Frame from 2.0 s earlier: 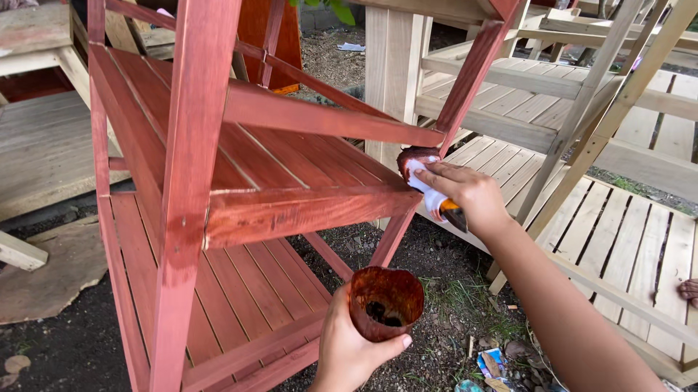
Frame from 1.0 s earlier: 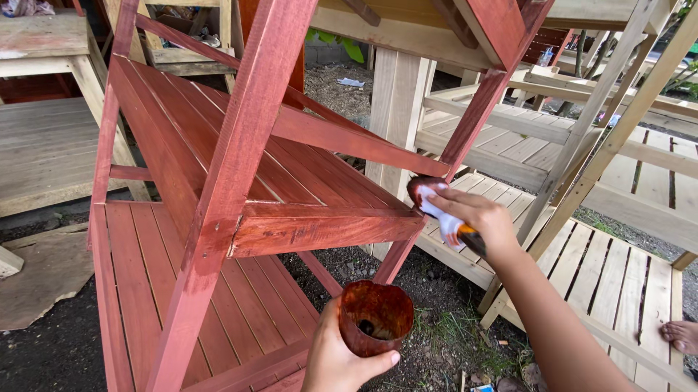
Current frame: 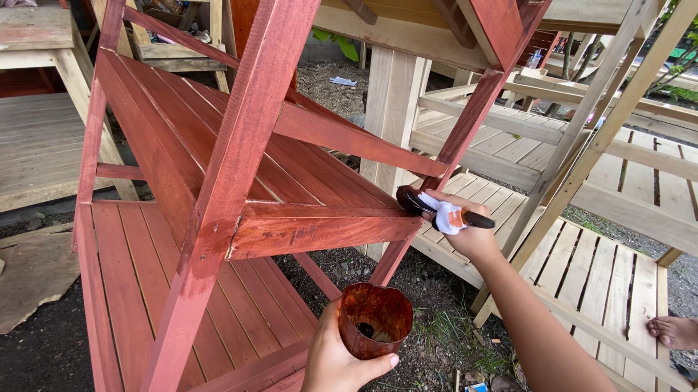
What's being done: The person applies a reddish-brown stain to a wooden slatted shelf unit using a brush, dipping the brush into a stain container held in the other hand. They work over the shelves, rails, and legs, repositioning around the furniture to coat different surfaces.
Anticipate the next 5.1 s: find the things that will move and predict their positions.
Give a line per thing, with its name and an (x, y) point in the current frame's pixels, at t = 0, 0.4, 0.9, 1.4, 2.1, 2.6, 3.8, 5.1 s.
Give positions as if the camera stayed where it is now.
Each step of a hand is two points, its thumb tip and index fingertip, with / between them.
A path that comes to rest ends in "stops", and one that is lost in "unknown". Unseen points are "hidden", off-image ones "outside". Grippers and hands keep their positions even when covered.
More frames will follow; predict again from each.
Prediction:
cut plastic bottle stain cup: (374, 321) (373, 324) (365, 326) (342, 337) (328, 374) (334, 329) outside outside
paintbrush wrapped in cloth: (443, 210) (467, 212) (490, 257) (408, 290) (382, 280) (390, 276) (361, 332) (385, 300)
left hand: (394, 356)/(358, 291) (393, 358)/(357, 294) (385, 354)/(351, 294) (368, 358)/(328, 312) outside/(307, 352) (354, 362)/(319, 309) outside/(290, 384) outside/(316, 381)
right hand: (424, 213)/(427, 190) (442, 216)/(449, 194) (469, 255)/(475, 232) (418, 292)/(398, 272) (388, 280)/(374, 260) (394, 283)/(379, 255) (373, 347)/(351, 317) (372, 309)/(379, 297)

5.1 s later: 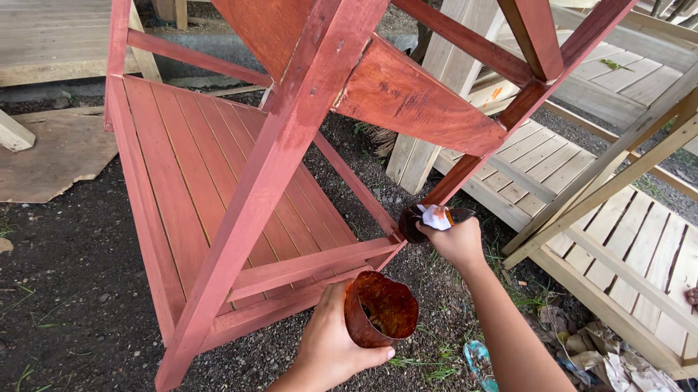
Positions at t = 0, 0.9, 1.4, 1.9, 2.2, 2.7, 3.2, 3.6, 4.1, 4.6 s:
cut plastic bottle stain cup: (380, 309) (371, 312) (378, 314) (349, 316) (330, 329) (321, 335) (322, 336) (320, 335) (309, 329) (302, 332)
paintbrush wrapped in cloth: (433, 219) (413, 223) (446, 192) (497, 228) (416, 237) (337, 251) (428, 233) (334, 238) (334, 240) (321, 253)
left hand: (391, 352)/(363, 281) (381, 358)/(353, 283) (388, 359)/(360, 284) (360, 358)/(330, 283) (342, 371)/(312, 297) (332, 375)/(306, 305) (334, 380)/(306, 306) (331, 379)/(302, 309) (320, 372)/(289, 306) (314, 374)/(284, 308)
right hand: (418, 226)/(426, 216) (409, 229)/(406, 211) (453, 193)/(440, 171) (481, 223)/(498, 206) (407, 239)/(415, 222) (316, 259)/(324, 246) (416, 231)/(426, 225) (311, 244)/(317, 230) (317, 241)/(330, 237) (305, 252)/(317, 247)

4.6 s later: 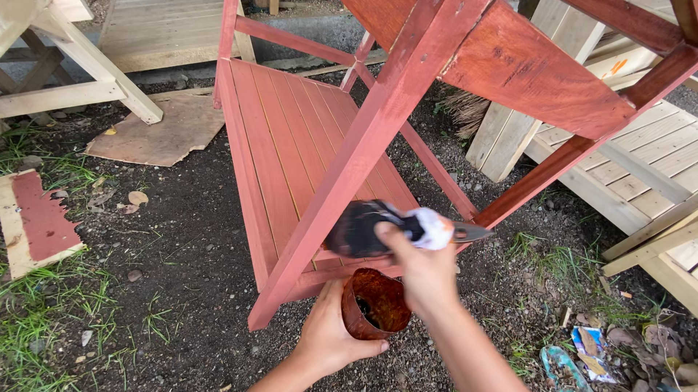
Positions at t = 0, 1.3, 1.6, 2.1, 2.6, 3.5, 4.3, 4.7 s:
cut plastic bottle stain cup: (375, 304) (398, 317) (394, 316) (392, 312) (370, 338) (362, 315) (369, 320) (371, 329)
paintbrush wrapped in cloth: (401, 229) (493, 243) (511, 277) (502, 278) (435, 302) (434, 294) (496, 278) (421, 306)
left hand: (385, 345)/(359, 278) (405, 359)/(384, 287) (402, 358)/(381, 284) (403, 353)/(379, 284) (382, 373)/(354, 303) (371, 354)/(344, 284) (379, 361)/(354, 288) (382, 371)/(360, 298)
right hand: (385, 226)/(397, 222) (487, 245)/(498, 222) (497, 265)/(519, 255) (490, 269)/(507, 260) (416, 288)/(435, 271) (416, 286)/(434, 265) (481, 267)/(501, 256) (398, 299)/(415, 275)

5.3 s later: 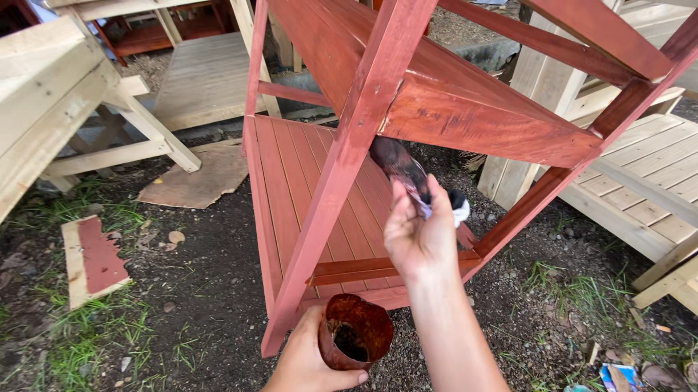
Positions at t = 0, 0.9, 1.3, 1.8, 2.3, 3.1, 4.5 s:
cut plastic bottle stain cup: (354, 333) (327, 316) (308, 348) (296, 366) (295, 368) (285, 350) (234, 288)
paintbrush wrapped in cloth: (420, 185) (405, 179) (359, 255) (364, 273) (357, 262) (365, 199) (432, 214)
left hand: (360, 375)/(339, 306) (347, 354)/(314, 280) (330, 385)/(300, 309) outside/(288, 322) outside/(287, 332) (306, 367)/(280, 305) (255, 309)/(226, 252)
right hand: (431, 181)/(413, 184) (411, 176)/(397, 179) (347, 244)/(355, 237) (347, 260)/(353, 246) (342, 254)/(343, 241) (377, 192)/(360, 191) (425, 201)/(419, 171)

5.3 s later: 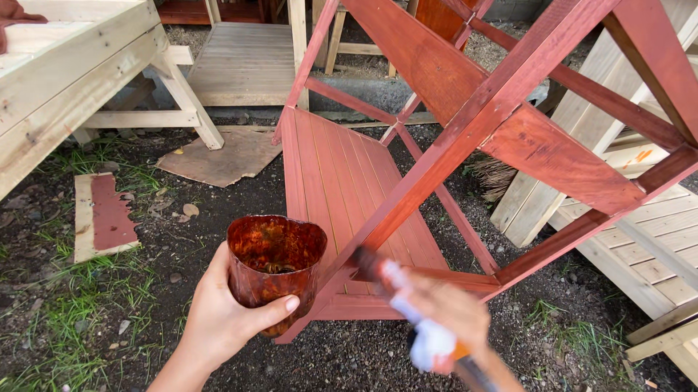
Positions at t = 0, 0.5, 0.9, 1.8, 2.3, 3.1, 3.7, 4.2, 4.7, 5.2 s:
cut plastic bottle stain cup: (275, 270) (269, 271) (256, 281) (254, 275) (245, 304) (253, 314) (231, 340) (216, 331) (208, 346) (220, 336)
paintbrush wrapped in cloth: (420, 318) (358, 342) (395, 330) (372, 345) (356, 359) (299, 388) (346, 350) (340, 349) (333, 363) (326, 365)
left hand: (295, 299)/(264, 235) (288, 300)/(256, 241) (276, 307)/(246, 251) (273, 300)/(245, 250) (263, 339)/(232, 283) (269, 344)/(241, 293) (254, 368)/(221, 327) (237, 360)/(218, 326) (222, 373)/(196, 336) (230, 365)/(206, 331)
right hand: (413, 307)/(409, 288) (350, 344)/(341, 327) (389, 328)/(387, 307) (360, 340)/(366, 320) (348, 353)/(345, 335) (299, 390)/(284, 365) (341, 331)/(333, 332) (338, 331)/(333, 333) (334, 346)/(332, 345) (320, 348)/(324, 346)

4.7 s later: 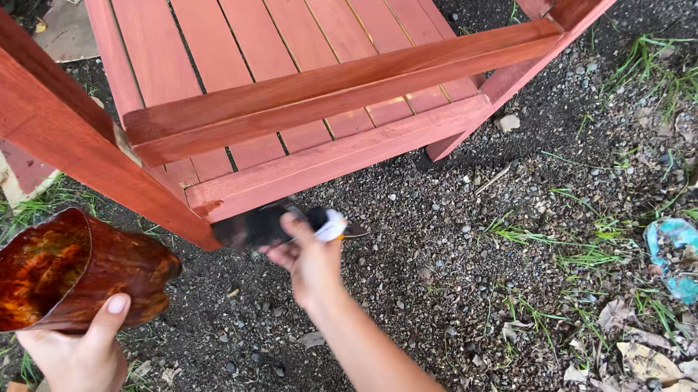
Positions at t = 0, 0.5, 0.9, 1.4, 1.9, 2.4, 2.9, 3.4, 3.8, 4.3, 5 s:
cut plastic bottle stain cup: (82, 272) (89, 256) (81, 265) (62, 272) (45, 257) (3, 235) outside outside outside outside outside
paintbrush wrapped in cloth: (289, 226) (287, 229) (272, 230) (290, 232) (286, 255) (183, 221) (129, 169) (161, 172) (158, 195) (156, 143) outside
left hand: (124, 294)/(54, 267) (128, 283)/(61, 257) (116, 291)/(47, 264) (101, 297)/(32, 270) (112, 275)/(32, 243) (60, 249)/outside (13, 249)/outside (31, 259)/outside (29, 249)/outside (25, 247)/outside (30, 240)/outside
right hand: (280, 206)/(284, 204) (268, 213)/(279, 206) (246, 208)/(258, 203) (278, 220)/(282, 220) (277, 237)/(284, 239) (150, 234)/(150, 184) (111, 178)/(129, 146) (165, 181)/(169, 157) (164, 200)/(139, 169) (144, 164)/(168, 134) outside

